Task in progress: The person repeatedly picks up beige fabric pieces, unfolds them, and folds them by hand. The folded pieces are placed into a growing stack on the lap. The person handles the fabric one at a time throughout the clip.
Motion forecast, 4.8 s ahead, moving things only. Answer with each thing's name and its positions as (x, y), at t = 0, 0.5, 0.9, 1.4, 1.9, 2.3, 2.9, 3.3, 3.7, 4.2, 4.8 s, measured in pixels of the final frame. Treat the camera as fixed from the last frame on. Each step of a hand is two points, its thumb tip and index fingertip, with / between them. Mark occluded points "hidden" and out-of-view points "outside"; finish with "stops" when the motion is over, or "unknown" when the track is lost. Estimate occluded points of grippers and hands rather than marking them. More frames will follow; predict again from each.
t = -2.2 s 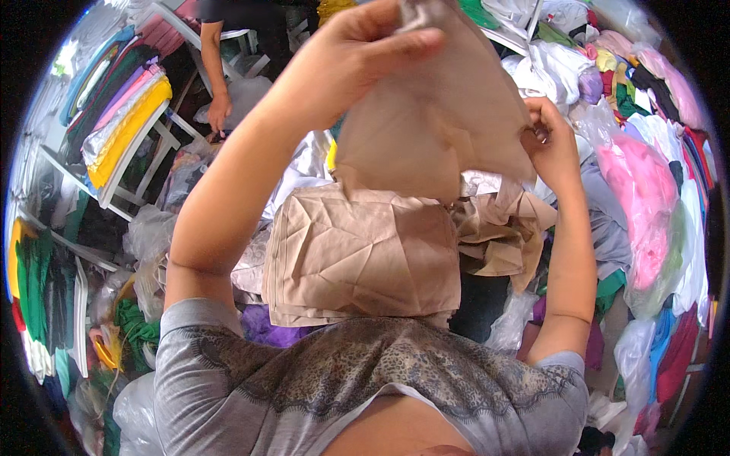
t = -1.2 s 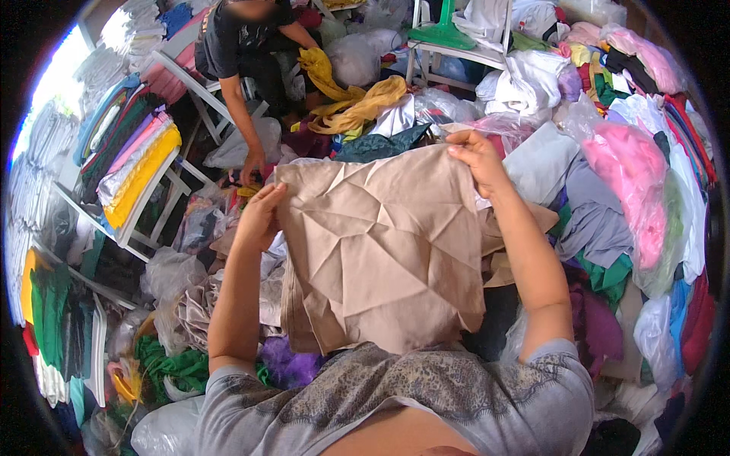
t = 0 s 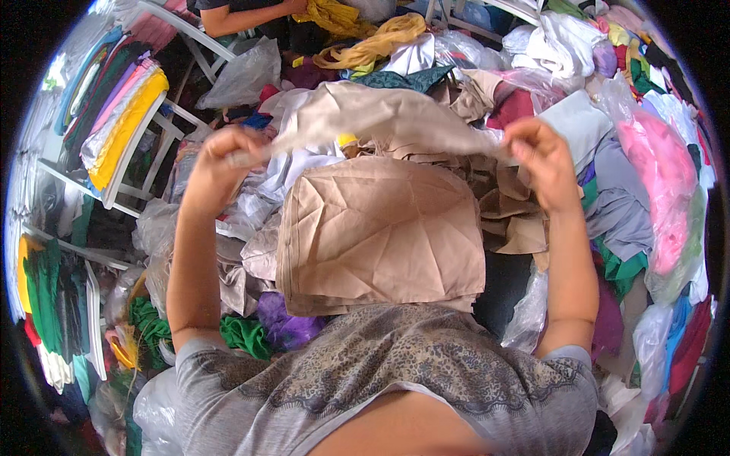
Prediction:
beige fabric piece: (376, 120) (386, 230) (380, 238) (390, 232) stops
beige fabric piece: hidden hidden hidden hidden (463, 112) (456, 110) (506, 97) (522, 97) (448, 62) (431, 40) (383, 120)
left hand: (257, 163)/(255, 155) (270, 285)/(285, 277) (284, 262)/(300, 238) (402, 274)/(408, 220) (401, 280)/(405, 219) (402, 276)/(409, 220) (444, 199)/(448, 138) (482, 72)/(488, 59) outside/(380, 7) outside (255, 160)/(260, 153)
right hand: (511, 147)/(508, 136) (490, 269)/(489, 262) (477, 284)/(475, 271) (502, 236)/(507, 229) (460, 142)/(464, 141) (466, 118)/(466, 119) (547, 52)/(543, 55) (591, 21)/(595, 34) (585, 17)/(585, 25) (573, 9)/(572, 17) (532, 179)/(541, 159)

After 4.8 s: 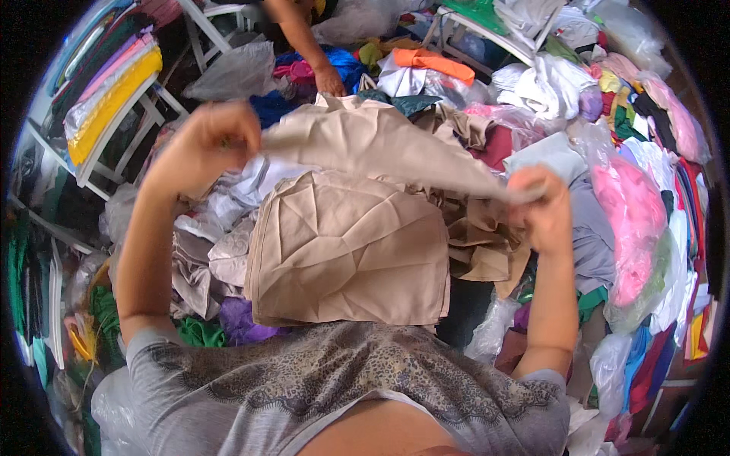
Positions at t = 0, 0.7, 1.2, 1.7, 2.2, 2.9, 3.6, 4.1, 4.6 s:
beige fabric piece: (376, 139) (349, 248) (363, 246) (363, 246) (363, 246) (363, 246) (363, 246) hidden hidden
beige fabric piece: hidden (429, 128) (429, 128) (452, 132) (514, 145) (491, 112) (413, 137) (346, 239) (358, 247)
left hand: (243, 159)/(249, 152) (270, 316)/(278, 295) (377, 291)/(386, 240) (376, 291)/(386, 240) (477, 138)/(476, 79) (360, 57)/(371, 53) outside (289, 132)/(279, 128) (336, 238)/(338, 199)
right hand: (506, 211)/(517, 193) (440, 316)/(432, 307) (444, 164)/(447, 161) (472, 138)/(473, 144) (562, 99)/(549, 84) (592, 95)/(581, 83) (637, 150)/(627, 130) (450, 163)/(447, 167) (424, 186)/(426, 174)

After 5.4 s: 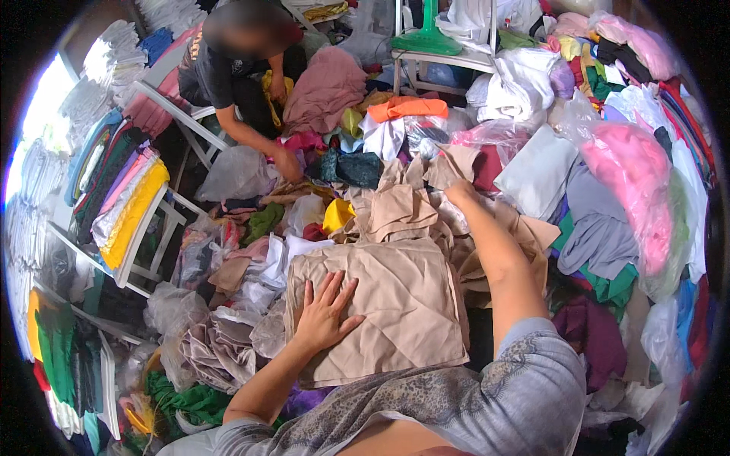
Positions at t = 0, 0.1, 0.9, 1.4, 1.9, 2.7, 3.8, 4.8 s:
beige fabric piece: (453, 166) (453, 166) (467, 177) (398, 148) (368, 152) (368, 281) (371, 310) (363, 289)
left hand: (363, 320)/(354, 280) (363, 320)/(354, 280) (436, 147)/(431, 117) (348, 87)/(346, 81) (232, 92)/(216, 54) (283, 207)/(270, 183) (340, 379)/(367, 341) (276, 289)/(283, 290)
right hand: (445, 189)/(456, 187) (448, 183)/(459, 183) (501, 112)/(492, 109) (506, 119)/(503, 107) (513, 105)/(514, 94) (425, 178)/(427, 167) (439, 352)/(422, 337) (454, 257)/(454, 265)

